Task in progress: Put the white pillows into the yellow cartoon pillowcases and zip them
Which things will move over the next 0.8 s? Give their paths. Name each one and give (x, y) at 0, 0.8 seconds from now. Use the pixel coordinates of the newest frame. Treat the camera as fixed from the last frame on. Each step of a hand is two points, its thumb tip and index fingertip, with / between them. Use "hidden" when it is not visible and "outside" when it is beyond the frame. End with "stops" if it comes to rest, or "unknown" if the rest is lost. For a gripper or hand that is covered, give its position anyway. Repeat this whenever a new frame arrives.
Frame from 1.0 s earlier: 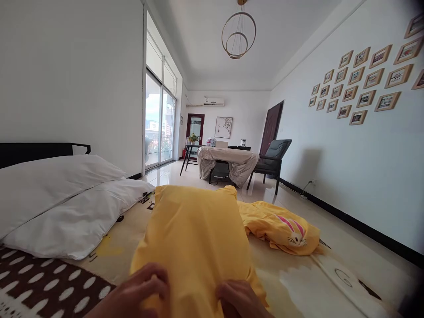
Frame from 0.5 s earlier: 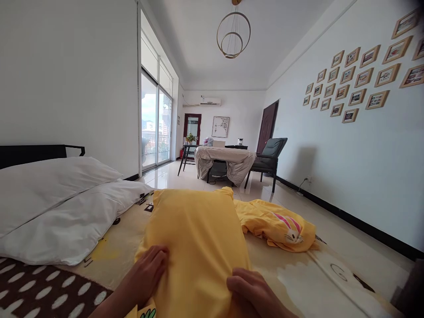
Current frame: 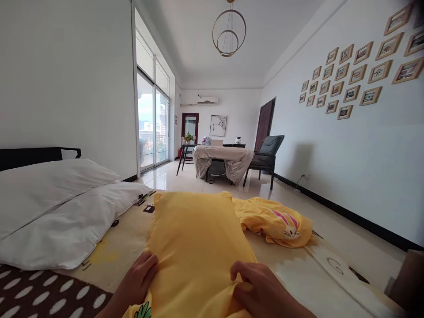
right hand: (242, 289)/(235, 286) (255, 261)/(241, 258)

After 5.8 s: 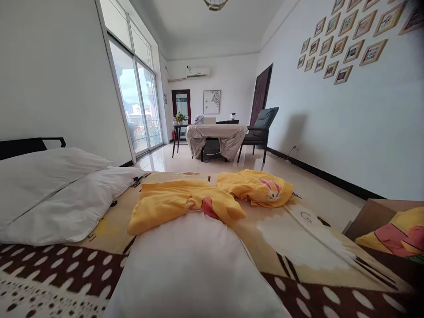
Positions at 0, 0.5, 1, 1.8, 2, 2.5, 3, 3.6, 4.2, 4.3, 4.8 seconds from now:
white pillow: (192, 269) (193, 280) (194, 301) (203, 215) (202, 230) (191, 244) (191, 252) (191, 265) (206, 263) (208, 263) (206, 267)

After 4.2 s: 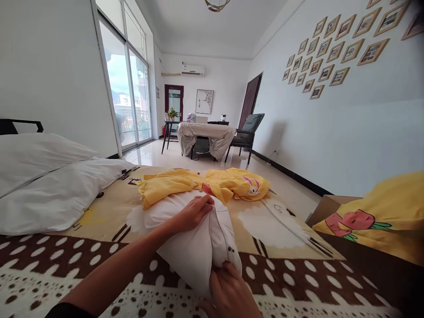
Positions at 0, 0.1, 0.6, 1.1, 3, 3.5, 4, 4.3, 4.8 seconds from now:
yellow cartoon pillowcase: (178, 183) (178, 183) (178, 183) (178, 183) (178, 183) (165, 181) (162, 181) (159, 182) (163, 181)
white pillow: (195, 238) (197, 238) (196, 240) (194, 241) (185, 226) (176, 225) (176, 224) (175, 225) (183, 227)
left hand: (211, 206)/(213, 209) (214, 206)/(215, 210) (213, 212)/(215, 217) (213, 218)/(215, 223) unknown
right hand: (197, 294)/(209, 288) (210, 289)/(214, 288) (220, 285)/(219, 273) (214, 299)/(216, 275) (190, 207)/(194, 213) (180, 209)/(181, 213) (174, 197)/(176, 200) (170, 199)/(172, 201) (187, 196)/(187, 199)

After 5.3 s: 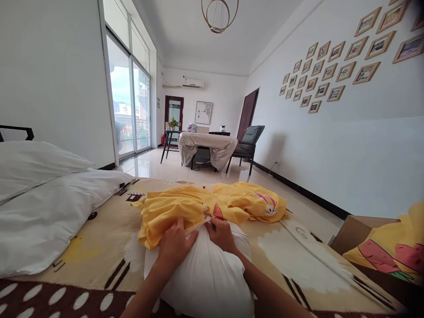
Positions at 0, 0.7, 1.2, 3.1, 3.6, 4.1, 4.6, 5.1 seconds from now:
yellow cartoon pillowcase: (180, 205) (172, 208) (169, 205) (176, 204) (176, 201) (179, 200) (183, 198) (188, 191)
white pillow: (205, 269) (212, 265) (216, 258) (228, 257) (226, 256) (221, 244) (225, 239) (264, 256)
left hand: (194, 231)/(187, 230) (184, 226)/(185, 221) (178, 225)/(180, 222) (198, 269)/(195, 243) (179, 228)/(186, 223) unknown
right hand: (207, 222)/(210, 231) (237, 231)/(237, 212) (186, 261)/(182, 238) (203, 282)/(191, 246) (198, 255)/(194, 227) (192, 232)/(182, 224) (192, 221)/(189, 217) (244, 209)/(236, 211)

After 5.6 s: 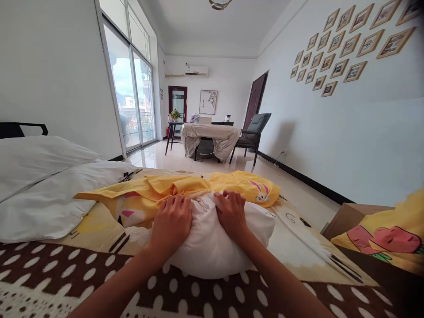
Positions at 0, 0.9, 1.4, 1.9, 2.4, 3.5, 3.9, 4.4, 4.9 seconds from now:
yellow cartoon pillowcase: (156, 191) (144, 196) (151, 185) (181, 174) (185, 169) (184, 174) (182, 175) (149, 202) (138, 217)
white pillow: (213, 236) (206, 231) (207, 219) (220, 220) (223, 218) (235, 218) (227, 229) (218, 239) (199, 237)
left hand: (189, 210)/(189, 206) (168, 199)/(168, 201) (182, 192)/(178, 197) (212, 197)/(212, 197) (189, 181)/(189, 177) (195, 196)/(195, 197) (207, 200)/(209, 197) (177, 214)/(183, 212) (166, 243)/(170, 241)
right hand: (218, 203)/(213, 197) (180, 242)/(189, 220) (174, 211)/(181, 201) (220, 200)/(219, 204) (218, 197)/(222, 202) (213, 223)/(208, 210) (224, 220)/(228, 199) (184, 272)/(180, 241) (160, 268)/(156, 267)

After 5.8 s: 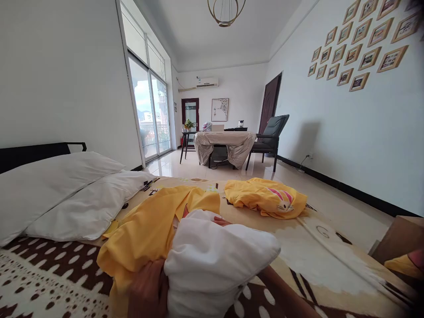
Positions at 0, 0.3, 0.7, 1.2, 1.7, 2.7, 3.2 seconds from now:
yellow cartoon pillowcase: (147, 228) (162, 203) (180, 172) (228, 201) (222, 199) (218, 200) (214, 198)
white pillow: (195, 259) (181, 269) (200, 239) (220, 266) (220, 257) (222, 255) (221, 248)

